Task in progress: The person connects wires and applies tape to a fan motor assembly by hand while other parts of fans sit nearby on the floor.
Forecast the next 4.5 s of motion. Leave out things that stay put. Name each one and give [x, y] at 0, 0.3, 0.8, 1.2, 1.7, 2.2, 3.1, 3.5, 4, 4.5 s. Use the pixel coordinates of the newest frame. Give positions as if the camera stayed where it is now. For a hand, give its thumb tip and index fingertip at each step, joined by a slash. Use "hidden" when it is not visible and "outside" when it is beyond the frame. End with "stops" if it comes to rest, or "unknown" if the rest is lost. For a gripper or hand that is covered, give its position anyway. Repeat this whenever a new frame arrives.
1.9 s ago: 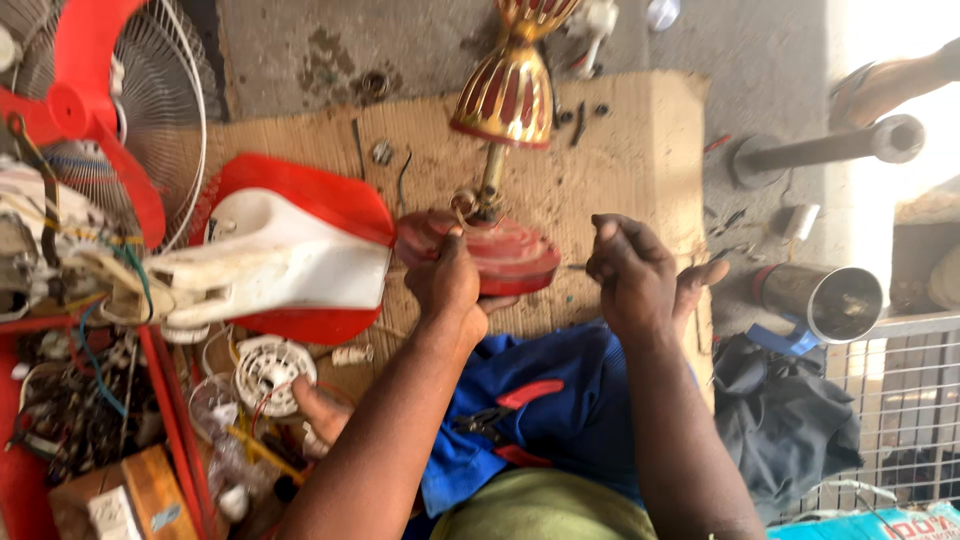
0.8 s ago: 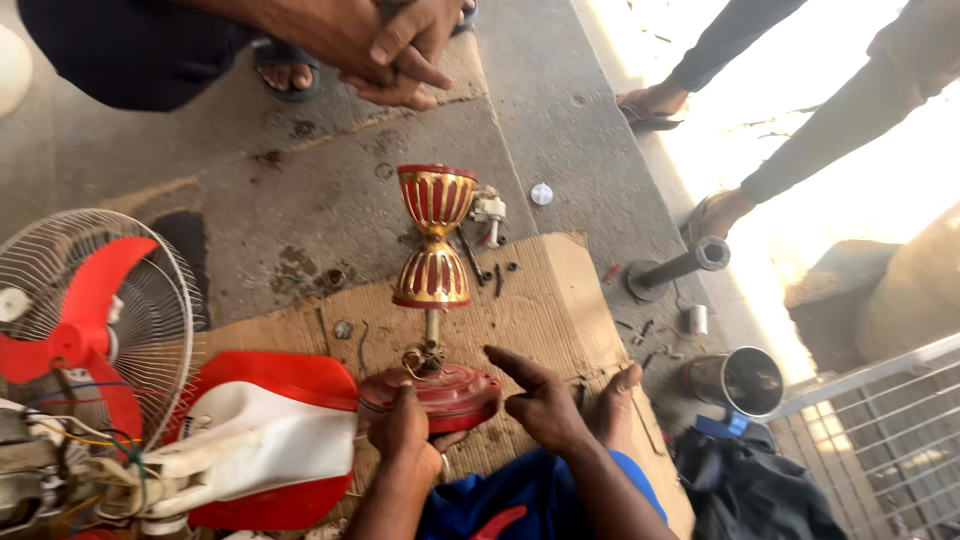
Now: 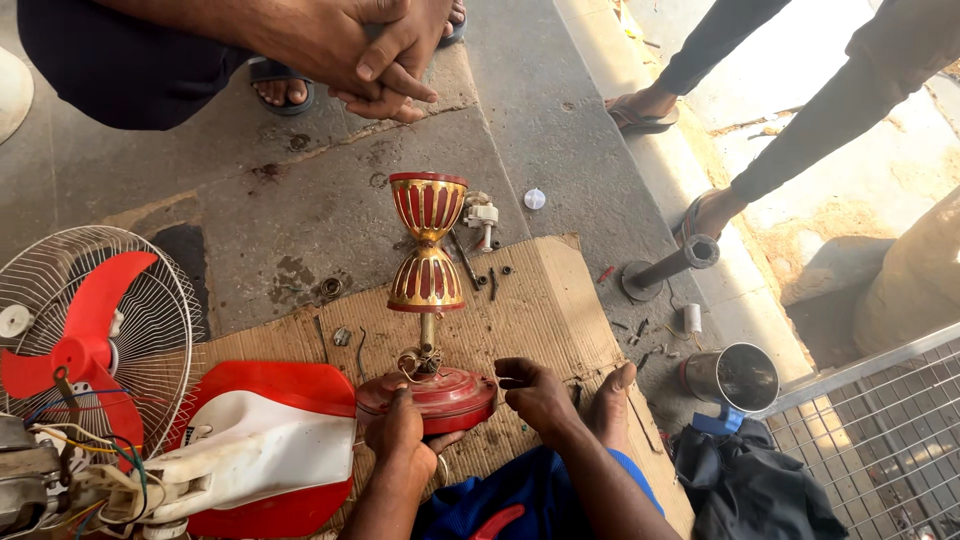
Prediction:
right hand: [510, 401]/[496, 364] [511, 396]/[500, 365] [510, 389]/[505, 362] [513, 387]/[506, 361] [512, 388]/[506, 362] [514, 390]/[506, 362] [514, 389]/[506, 362] [514, 388]/[506, 361] [512, 387]/[505, 361] [518, 362]/[516, 343]

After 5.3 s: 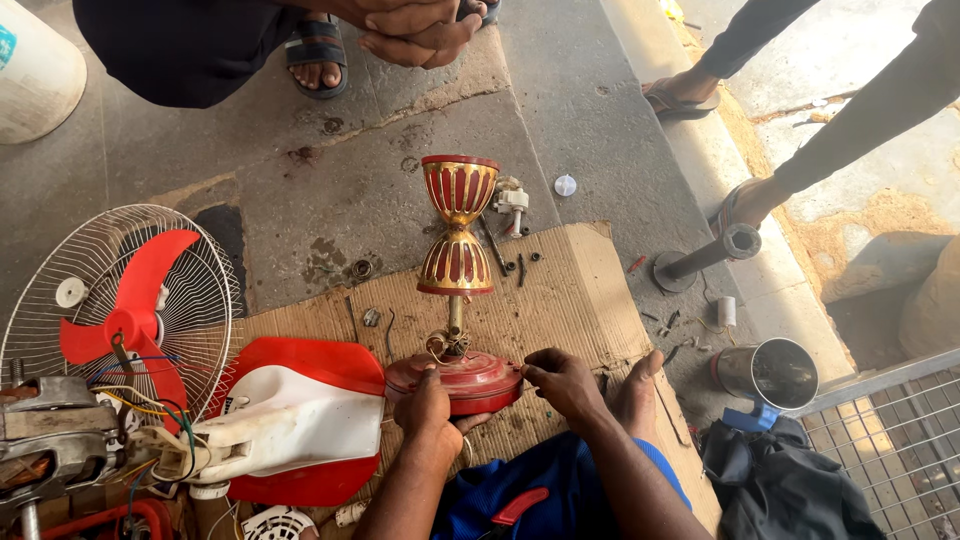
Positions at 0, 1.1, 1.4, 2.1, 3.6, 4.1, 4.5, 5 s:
left hand: [429, 367]/[428, 386] [428, 365]/[430, 382] [427, 366]/[431, 382] [428, 366]/[429, 384] [428, 363]/[433, 378] [427, 363]/[436, 379] [426, 363]/[435, 380] [429, 357]/[440, 370]
right hand: [527, 368]/[527, 363] [528, 364]/[528, 359] [527, 364]/[528, 359] [528, 364]/[528, 359] [541, 334]/[541, 341] [540, 334]/[539, 342] stops

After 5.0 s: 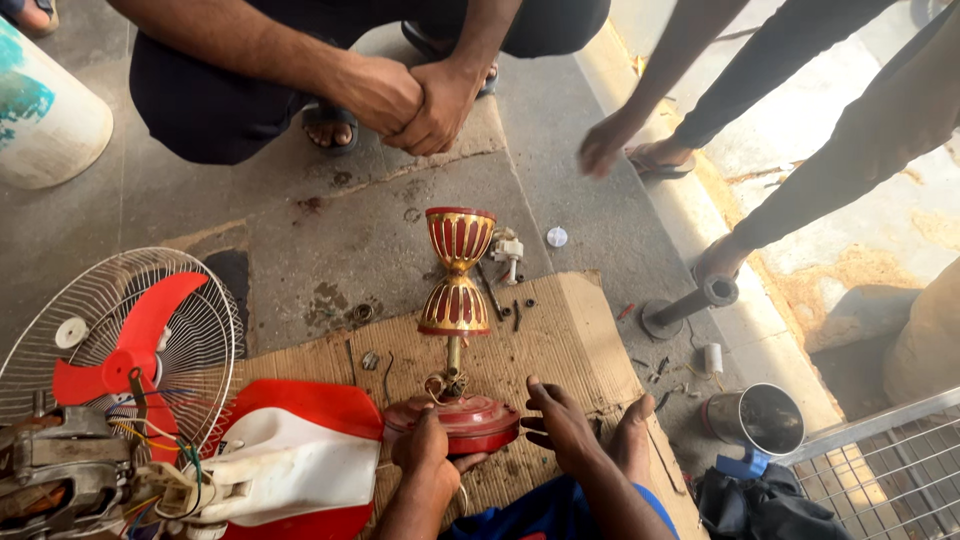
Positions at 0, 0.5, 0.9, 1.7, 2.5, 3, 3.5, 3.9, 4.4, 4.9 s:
red ceiling fan motor with red-gold canopies: [454, 324] [458, 327] [467, 326] [505, 345] [442, 417] [424, 422] stops
left hand: [428, 403]/[438, 418] [428, 403]/[435, 417] [429, 403]/[431, 419] [422, 393]/[427, 419] [379, 466]/[391, 462] [437, 525]/[425, 523] [434, 527]/[422, 509] [435, 527]/[423, 510] [437, 526]/[427, 509] [436, 517]/[426, 506]
right hand: [535, 380]/[530, 390] [531, 381]/[527, 393] [516, 393]/[512, 408] [503, 426]/[505, 422] [508, 415]/[507, 409] [525, 399]/[522, 395] [525, 393]/[521, 385] [524, 395]/[521, 392] [517, 419]/[522, 391] [554, 457]/[592, 386]

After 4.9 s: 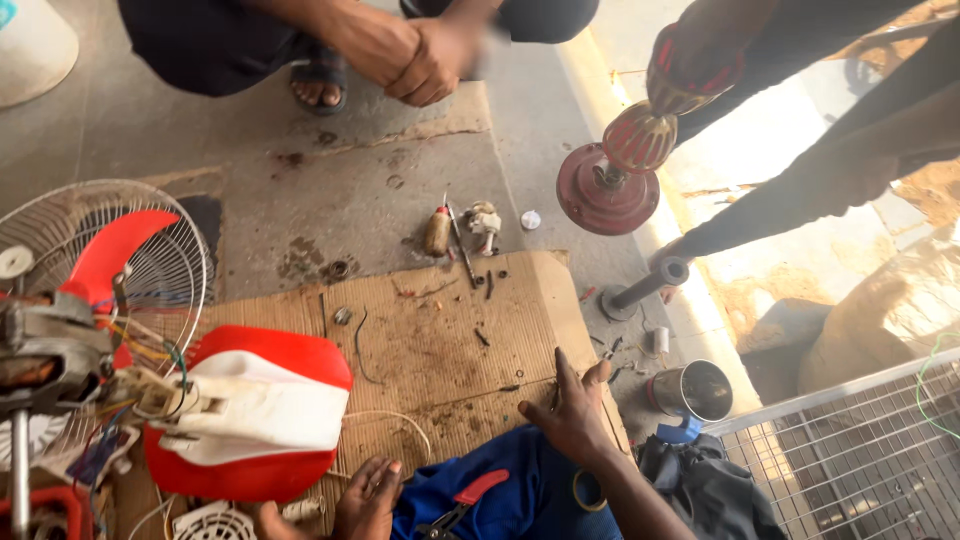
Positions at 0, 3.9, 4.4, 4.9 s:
right hand: [523, 409]/[564, 350] [511, 398]/[542, 374] [515, 397]/[533, 381] [512, 394]/[527, 377]

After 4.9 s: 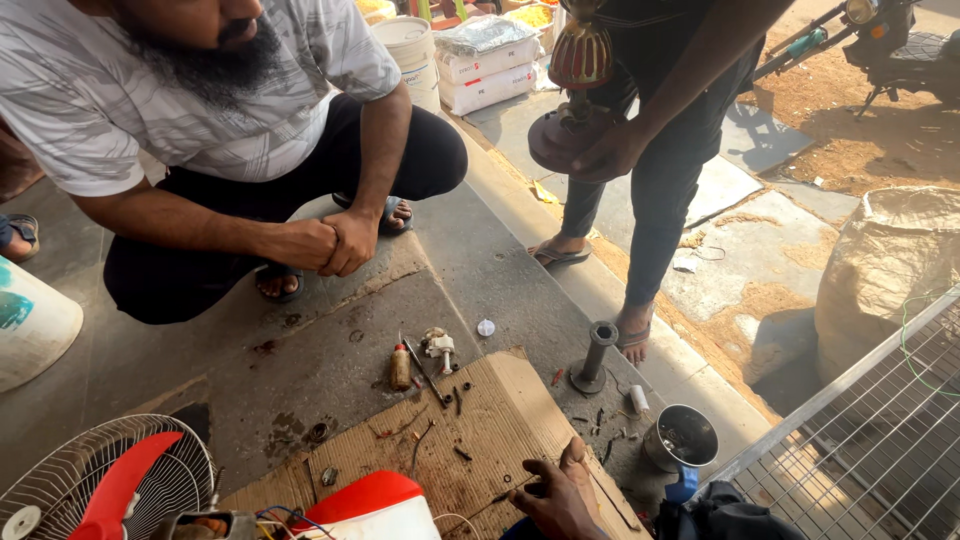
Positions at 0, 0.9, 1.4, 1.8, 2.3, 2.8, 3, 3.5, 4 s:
right hand: [512, 491]/[527, 465] [512, 478]/[520, 452] [489, 480]/[494, 455] [464, 527]/[465, 502] outside outside outside/[393, 536] outside outside

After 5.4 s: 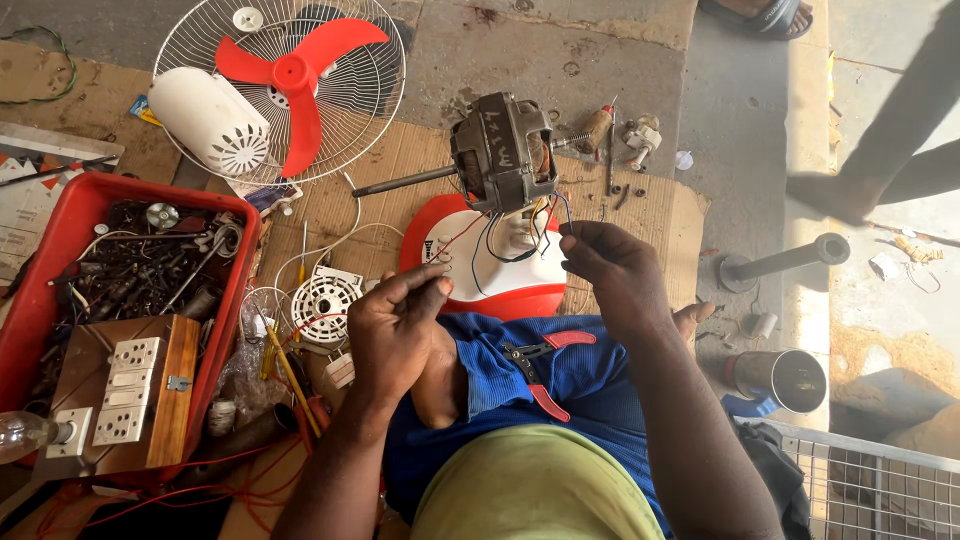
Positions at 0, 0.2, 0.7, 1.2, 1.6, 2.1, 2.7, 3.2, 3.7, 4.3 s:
left hand: [448, 286]/[445, 271] [479, 269]/[475, 254] [441, 252]/[450, 235] [453, 260]/[462, 239] [502, 280]/[513, 269] [548, 271]/[556, 261] [544, 267]/[551, 256] [529, 262]/[539, 254] [517, 253]/[525, 239] [495, 244]/[499, 234]
right hand: [568, 242]/[564, 233] [565, 244]/[563, 235] [573, 271]/[571, 244] [567, 264]/[566, 248] [567, 261]/[561, 257] [566, 268]/[558, 263] [566, 274]/[560, 268] [548, 277]/[542, 268] [528, 246]/[517, 255] [542, 265]/[553, 250]

